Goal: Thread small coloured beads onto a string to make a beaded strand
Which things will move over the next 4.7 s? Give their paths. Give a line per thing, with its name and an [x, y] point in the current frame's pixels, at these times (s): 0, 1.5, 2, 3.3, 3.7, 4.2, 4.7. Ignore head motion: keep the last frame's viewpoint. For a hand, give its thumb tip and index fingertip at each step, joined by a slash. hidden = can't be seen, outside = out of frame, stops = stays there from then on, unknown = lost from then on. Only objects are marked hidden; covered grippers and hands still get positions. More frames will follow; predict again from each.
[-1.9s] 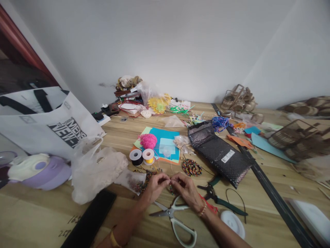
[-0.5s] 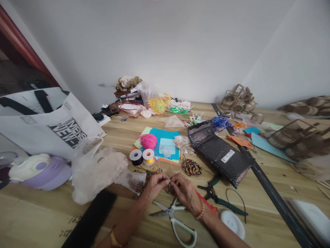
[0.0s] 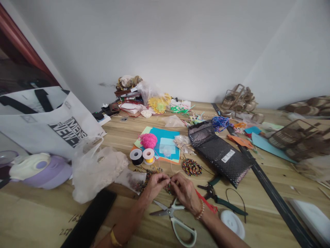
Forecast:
left hand: [172, 181]/[170, 184] [169, 182]/[171, 184] [169, 182]/[171, 185] [165, 180]/[167, 182] [166, 180]/[168, 182] [167, 180]/[170, 185] [167, 183]/[170, 186]

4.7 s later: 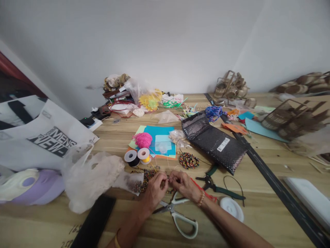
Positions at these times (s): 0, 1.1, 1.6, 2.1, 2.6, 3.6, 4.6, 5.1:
string with small coloured beads: [170, 185] [170, 180] [171, 180] [170, 179] [170, 180] [168, 178] [169, 180] [169, 180]
left hand: [164, 180]/[168, 183] [168, 175]/[168, 181] [169, 173]/[169, 178] [169, 172]/[168, 178] [168, 173]/[169, 179] [166, 173]/[166, 176] [168, 174]/[169, 178] [168, 176]/[169, 180]
right hand: [170, 181]/[171, 186] [170, 176]/[172, 180] [169, 176]/[171, 179] [170, 174]/[171, 179] [170, 175]/[172, 179] [169, 174]/[170, 176] [168, 176]/[170, 180] [168, 176]/[172, 181]

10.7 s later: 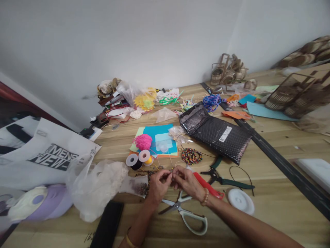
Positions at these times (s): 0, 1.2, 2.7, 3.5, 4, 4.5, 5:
right hand: [171, 175]/[173, 179] [174, 176]/[175, 183] [176, 171]/[173, 172] [172, 173]/[174, 177] stops

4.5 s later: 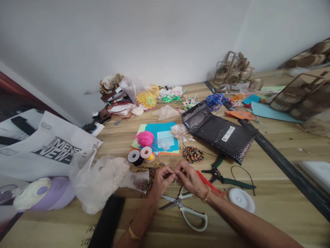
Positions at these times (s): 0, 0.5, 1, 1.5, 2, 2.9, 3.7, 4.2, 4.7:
left hand: [177, 176]/[175, 177] [176, 172]/[175, 177] [176, 175]/[173, 177] [177, 177]/[173, 178] [176, 175]/[176, 176] [172, 170]/[170, 171] [170, 169]/[169, 170] [170, 171]/[171, 172] [171, 173]/[173, 175]
right hand: [175, 170]/[178, 176] [175, 169]/[177, 175] [175, 171]/[177, 177] [175, 172]/[177, 178] [175, 168]/[179, 174] [177, 166]/[177, 167] [169, 174]/[172, 173] [170, 174]/[174, 179] [174, 172]/[174, 172]

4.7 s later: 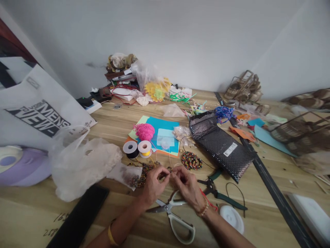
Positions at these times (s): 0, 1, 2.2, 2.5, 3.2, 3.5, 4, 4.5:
right hand: [172, 175]/[171, 175] [173, 177]/[172, 183] [174, 177]/[173, 182] stops

